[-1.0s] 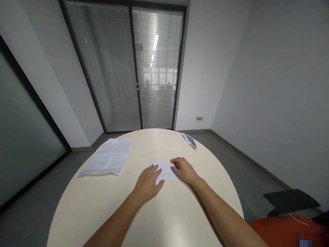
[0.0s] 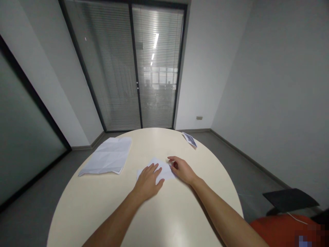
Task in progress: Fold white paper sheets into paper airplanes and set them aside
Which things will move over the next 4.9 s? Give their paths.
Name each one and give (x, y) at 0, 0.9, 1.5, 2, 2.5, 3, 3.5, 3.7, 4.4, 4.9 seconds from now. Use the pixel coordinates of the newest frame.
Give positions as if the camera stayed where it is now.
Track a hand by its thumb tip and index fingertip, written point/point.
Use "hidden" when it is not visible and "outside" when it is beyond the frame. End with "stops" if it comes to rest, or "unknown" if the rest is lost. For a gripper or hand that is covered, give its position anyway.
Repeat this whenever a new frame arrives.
left hand: (162, 180)/(162, 169) (159, 179)/(162, 168) (161, 177)/(163, 171) (162, 180)/(164, 169) (151, 170)/(151, 161) (145, 168)/(142, 165) (145, 169)/(144, 165) (145, 169)/(145, 164) (145, 168)/(146, 171) (149, 172)/(147, 174)
right hand: (173, 168)/(168, 159) (173, 167)/(168, 159) (173, 165)/(172, 162) (171, 166)/(170, 168) (168, 172)/(168, 163) (170, 171)/(170, 161) (170, 170)/(170, 162) (170, 170)/(169, 163) (169, 170)/(171, 167) (169, 170)/(172, 169)

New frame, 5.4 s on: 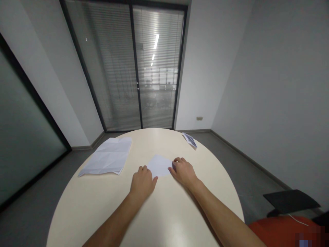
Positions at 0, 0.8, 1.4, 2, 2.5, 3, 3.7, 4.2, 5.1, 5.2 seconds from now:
small folded white paper: (159, 167) (159, 165) (160, 163) (160, 163) (160, 163) (159, 162) (159, 166) (158, 171) stops
left hand: (156, 176)/(149, 174) (152, 176)/(150, 175) (151, 171)/(149, 174) (146, 169)/(148, 165) (145, 170)/(149, 163) (146, 170)/(151, 166) (154, 170)/(151, 167) (153, 174)/(152, 165) (161, 183)/(160, 172) (159, 182)/(159, 175)
right hand: (170, 167)/(173, 166) (168, 176)/(167, 167) (173, 168)/(170, 156) (177, 163)/(175, 156) (177, 164)/(174, 156) (176, 164)/(172, 163) (171, 174)/(172, 176) (168, 175)/(164, 172) (170, 170)/(166, 166) (170, 171)/(165, 168)

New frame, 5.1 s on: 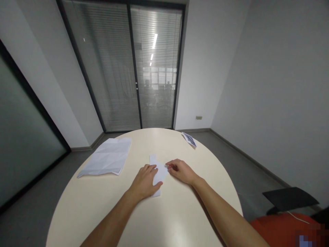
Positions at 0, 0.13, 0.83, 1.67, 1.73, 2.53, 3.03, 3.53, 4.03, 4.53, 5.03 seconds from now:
small folded white paper: (158, 174) (159, 173) (159, 170) (163, 168) (163, 167) (161, 163) stops
left hand: (161, 182)/(159, 172) (159, 182)/(159, 175) (154, 182)/(161, 175) (156, 172)/(161, 170) (155, 170)/(159, 169) (149, 168)/(150, 163) (148, 169)/(147, 163) (146, 171)/(148, 164) (146, 172)/(149, 166) (145, 171)/(148, 167) (149, 172)/(149, 170)
right hand: (170, 170)/(165, 166) (170, 170)/(165, 168) (168, 178)/(163, 175) (170, 169)/(165, 168) (170, 167)/(166, 168) (174, 164)/(170, 158) (175, 164)/(173, 157) (176, 164)/(173, 158) (175, 164)/(172, 160) (176, 165)/(171, 161) (173, 168)/(171, 163)

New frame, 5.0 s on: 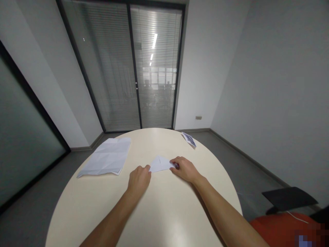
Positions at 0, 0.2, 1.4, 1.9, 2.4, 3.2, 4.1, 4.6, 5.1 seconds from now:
left hand: (148, 172)/(148, 170) (150, 173)/(149, 171) (148, 170)/(148, 173) (146, 171)/(148, 173) (144, 171)/(147, 172) (146, 168)/(149, 166) (152, 170)/(154, 166) (156, 172)/(159, 168) (160, 179)/(163, 172)
right hand: (172, 168)/(171, 163) (172, 168)/(171, 164) (172, 165)/(171, 165) (174, 166)/(171, 164) (175, 161)/(173, 161) (175, 159)/(172, 158) (163, 172)/(158, 172) (163, 176)/(159, 176) (165, 176)/(160, 166)

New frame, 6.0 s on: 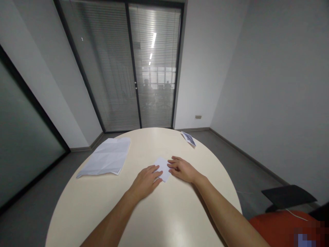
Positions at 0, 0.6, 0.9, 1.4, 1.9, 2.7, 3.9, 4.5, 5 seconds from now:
left hand: (161, 180)/(163, 173) (160, 177)/(164, 173) (160, 177)/(164, 173) (160, 178)/(164, 173) (160, 179)/(163, 172) (161, 179)/(165, 174) (158, 175)/(162, 175) (156, 169)/(158, 170) (154, 169)/(157, 166)
right hand: (169, 171)/(165, 168) (165, 182)/(164, 162) (165, 181)/(163, 162) (166, 179)/(163, 162) (168, 173)/(166, 160) (166, 183)/(164, 160) (166, 175)/(165, 171) (170, 168)/(167, 169) (171, 167)/(163, 164)

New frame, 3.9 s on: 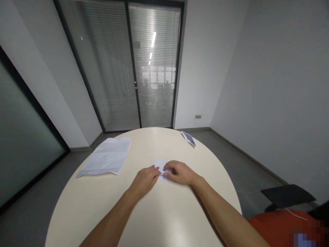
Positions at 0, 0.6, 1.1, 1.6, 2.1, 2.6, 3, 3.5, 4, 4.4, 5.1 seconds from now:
small folded white paper: (161, 169) (162, 173) (162, 173) (162, 173) (162, 174) (163, 176) (163, 176) (164, 177) (164, 178) (161, 178) (157, 173)
left hand: (157, 175)/(161, 175) (155, 169)/(158, 170) (154, 169)/(157, 166) (153, 170)/(157, 162) (154, 174)/(162, 169) (159, 176)/(162, 171) (160, 176)/(162, 171) (162, 181)/(163, 177) (160, 179)/(164, 176) (164, 183)/(163, 176) (160, 179)/(162, 176)
right hand: (165, 175)/(164, 171) (169, 168)/(166, 169) (170, 167)/(162, 164) (169, 167)/(162, 166) (167, 172)/(162, 170) (169, 174)/(166, 173) (170, 171)/(172, 175) (169, 171)/(163, 167) (169, 170)/(163, 167) (169, 172)/(164, 169) (169, 173)/(162, 173)

